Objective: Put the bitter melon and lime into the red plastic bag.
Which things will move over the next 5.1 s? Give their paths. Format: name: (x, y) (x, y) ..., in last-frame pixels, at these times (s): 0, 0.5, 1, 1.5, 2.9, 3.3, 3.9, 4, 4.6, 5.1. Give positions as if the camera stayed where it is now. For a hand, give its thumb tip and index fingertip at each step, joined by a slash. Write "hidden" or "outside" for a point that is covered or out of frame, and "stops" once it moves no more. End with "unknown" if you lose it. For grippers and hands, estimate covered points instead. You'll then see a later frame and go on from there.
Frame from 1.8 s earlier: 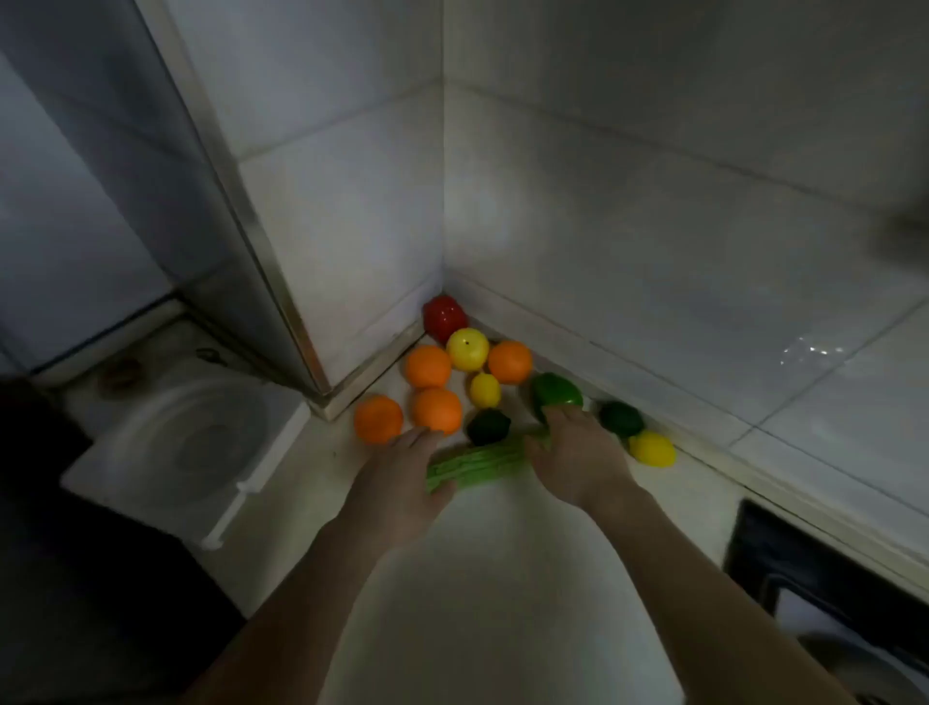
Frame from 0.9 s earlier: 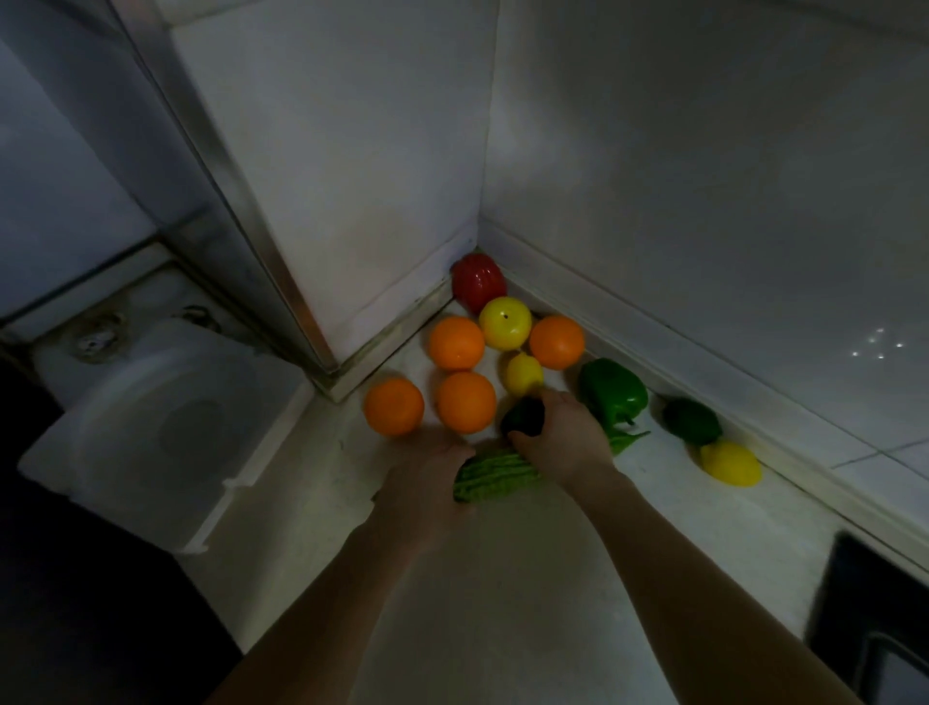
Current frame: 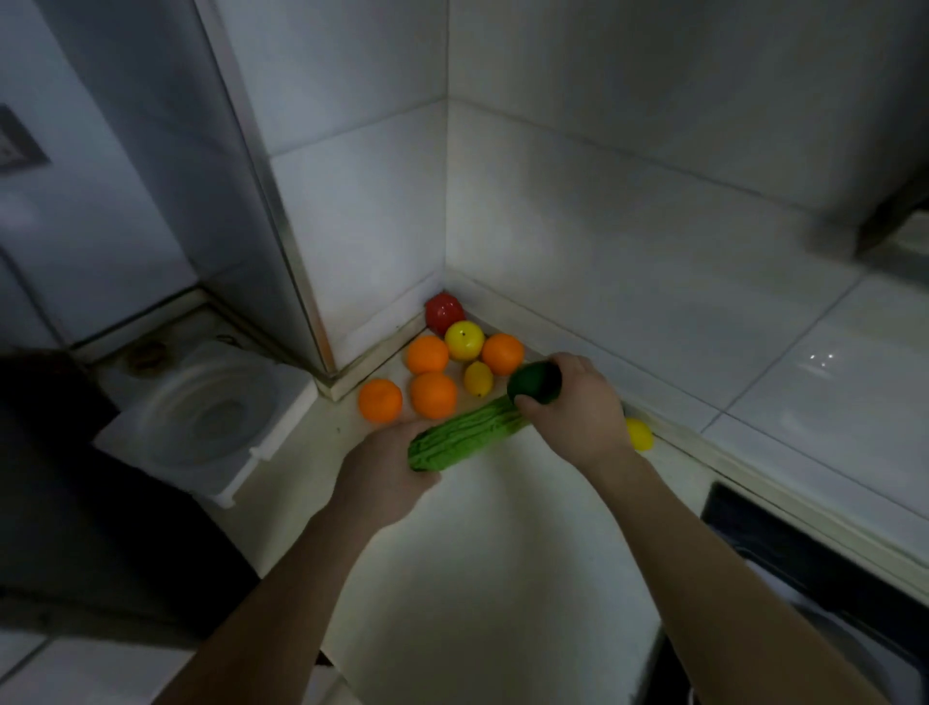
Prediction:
green bitter melon: (472, 432) (527, 429) (578, 437) (773, 599) hidden hidden hidden hidden hidden hidden
dark green lime: (534, 384) (653, 434) (782, 538) outside hidden hidden hidden hidden hidden hidden
left hand: (447, 475)/(450, 421) (475, 496)/(465, 447) (492, 518)/(491, 446) (601, 640)/(623, 559) unknown
right hand: (519, 396)/(544, 366) (621, 447)/(659, 388) (722, 536)/(799, 454) outside unknown

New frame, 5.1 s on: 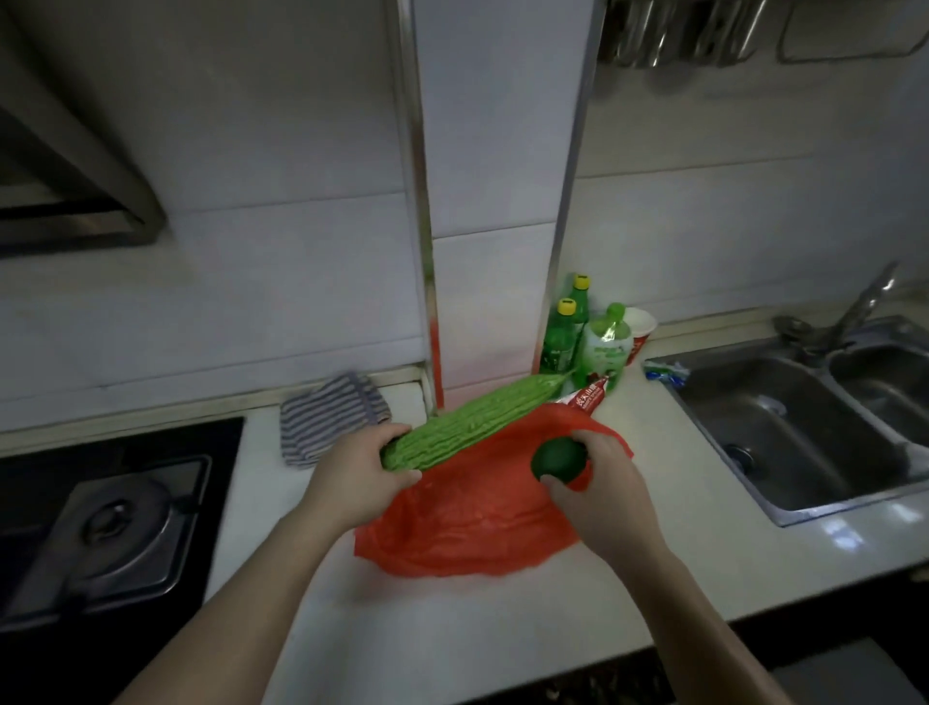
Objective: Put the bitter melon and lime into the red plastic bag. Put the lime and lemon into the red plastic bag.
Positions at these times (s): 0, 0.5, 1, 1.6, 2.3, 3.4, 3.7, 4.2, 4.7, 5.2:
green bitter melon: (467, 426) (473, 445) (496, 445) (491, 442) (489, 445) (482, 449) stops
left hand: (421, 476)/(412, 426) (430, 472)/(433, 429) (464, 466)/(465, 429) (467, 464)/(465, 428) (464, 464)/(461, 428) (455, 425)/(451, 402) (434, 424)/(430, 399) (405, 464)/(399, 424) (209, 526)/(231, 474) outside
right hand: (545, 477)/(569, 430) (541, 478)/(561, 442) (551, 472)/(566, 444) (545, 459)/(559, 434) (554, 461)/(562, 435) (551, 433)/(564, 413) (556, 432)/(568, 406) (574, 467)/(584, 424) (442, 499)/(462, 462) (204, 515)/(246, 482)

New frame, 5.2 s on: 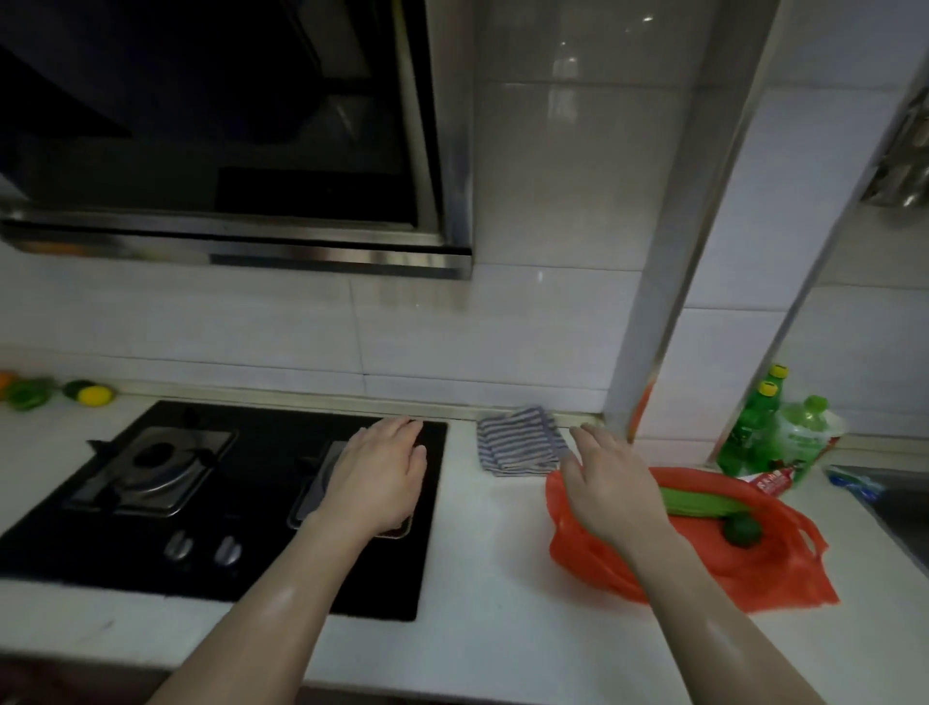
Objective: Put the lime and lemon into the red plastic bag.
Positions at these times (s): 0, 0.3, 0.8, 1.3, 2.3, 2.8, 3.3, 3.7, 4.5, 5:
left hand: (419, 446)/(418, 421) (372, 437)/(367, 412) (159, 459)/(168, 427) outside outside outside outside outside (50, 384)/(70, 364) (71, 388)/(83, 378)
right hand: (568, 450)/(574, 442) (520, 433)/(523, 424) (317, 436)/(339, 421) (114, 430)/(154, 409) outside outside outside outside/(15, 364) (54, 386)/(87, 369) (77, 393)/(96, 376)

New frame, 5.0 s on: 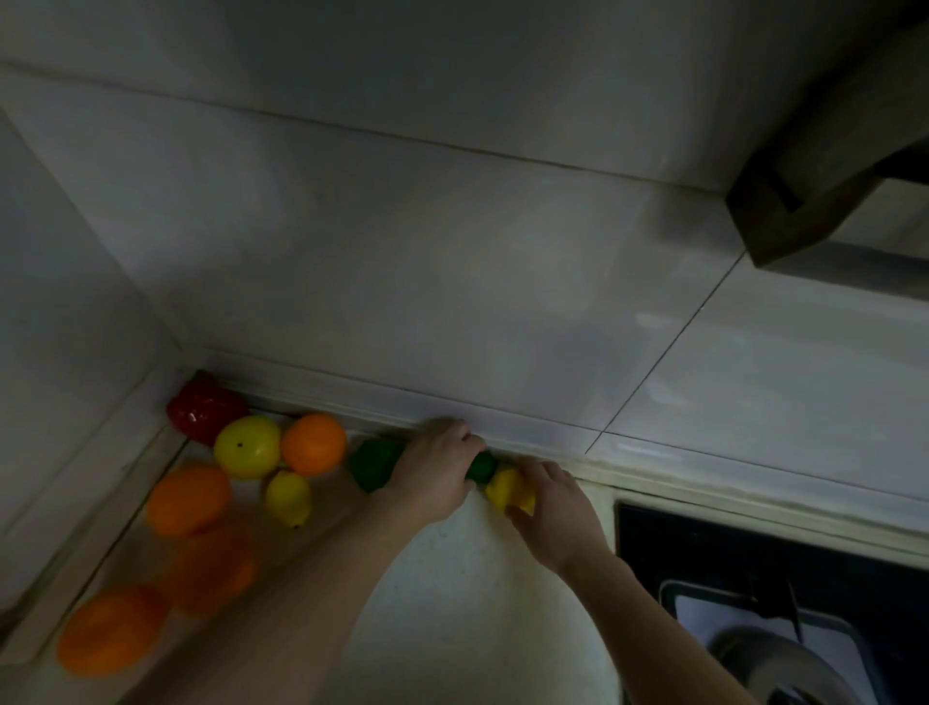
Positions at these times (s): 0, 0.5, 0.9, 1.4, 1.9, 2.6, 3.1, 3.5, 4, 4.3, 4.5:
dark green lime: (479, 467) (472, 461) (495, 530) outside hidden hidden hidden hidden hidden hidden hidden
yellow lemon: (509, 490) (537, 480) (636, 548) outside hidden hidden hidden hidden hidden hidden hidden
left hand: (475, 479)/(480, 450) (478, 477)/(478, 437) (502, 572)/(494, 508) outside unknown
right hand: (503, 501)/(512, 453) (526, 506)/(545, 458) (631, 608)/(661, 518) outside unknown

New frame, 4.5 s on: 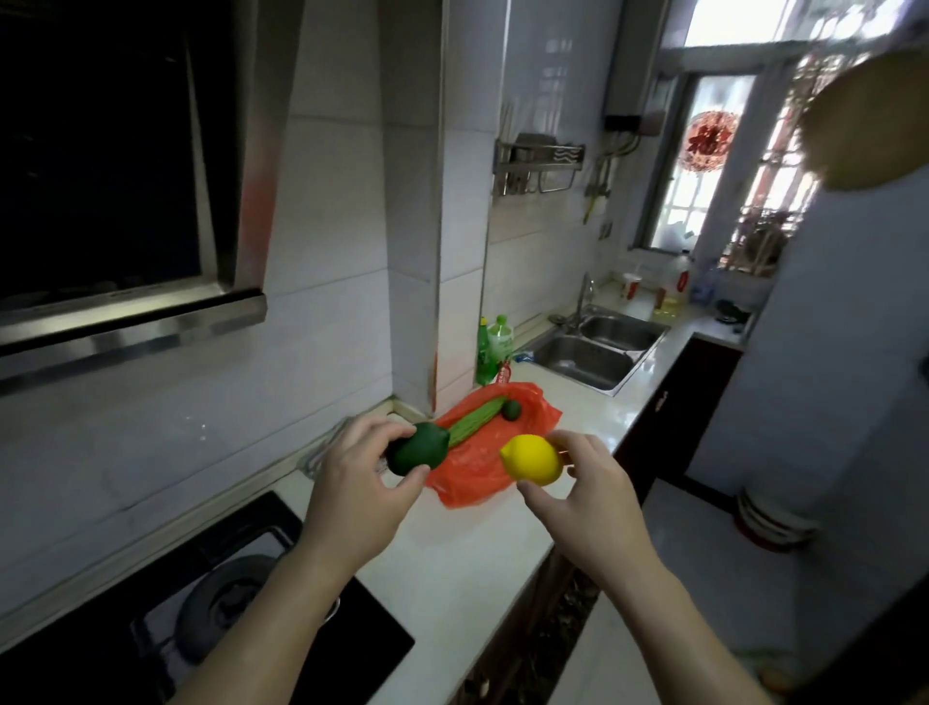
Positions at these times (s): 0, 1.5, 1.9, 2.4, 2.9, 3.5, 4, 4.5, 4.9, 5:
dark green lime: (417, 449) (505, 356) (506, 363) (506, 394) (502, 413) stops
yellow lemon: (531, 459) (561, 359) (553, 365) (538, 391) (528, 413) stops
left hand: (422, 470)/(418, 433) (513, 360)/(506, 342) (515, 363)/(508, 350) (516, 389)/(506, 381) (512, 406)/(501, 400) (510, 414)/(498, 406) (512, 407)/(498, 400) (513, 373)/(494, 364) (501, 364)/(484, 357) (500, 366)/(481, 359)
right hand: (518, 481)/(541, 437) (559, 367)/(565, 346) (552, 369)/(554, 353) (540, 388)/(537, 381) (534, 410)/(524, 400) (532, 414)/(523, 407) (537, 407)/(527, 398) (543, 365)/(537, 359) (554, 351)/(547, 345) (555, 352)/(546, 347)

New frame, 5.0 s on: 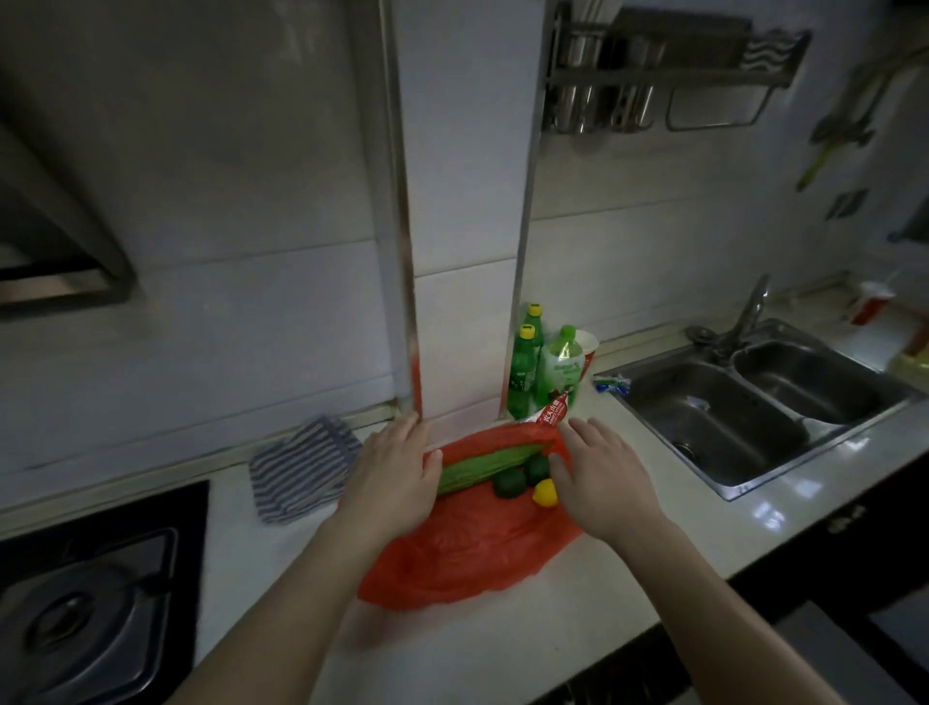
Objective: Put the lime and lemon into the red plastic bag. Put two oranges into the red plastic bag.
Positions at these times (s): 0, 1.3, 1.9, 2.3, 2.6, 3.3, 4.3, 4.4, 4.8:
left hand: (437, 446)/(428, 418) outside unknown
right hand: (552, 448)/(555, 425) (135, 559)/(169, 482) outside outside outside unknown

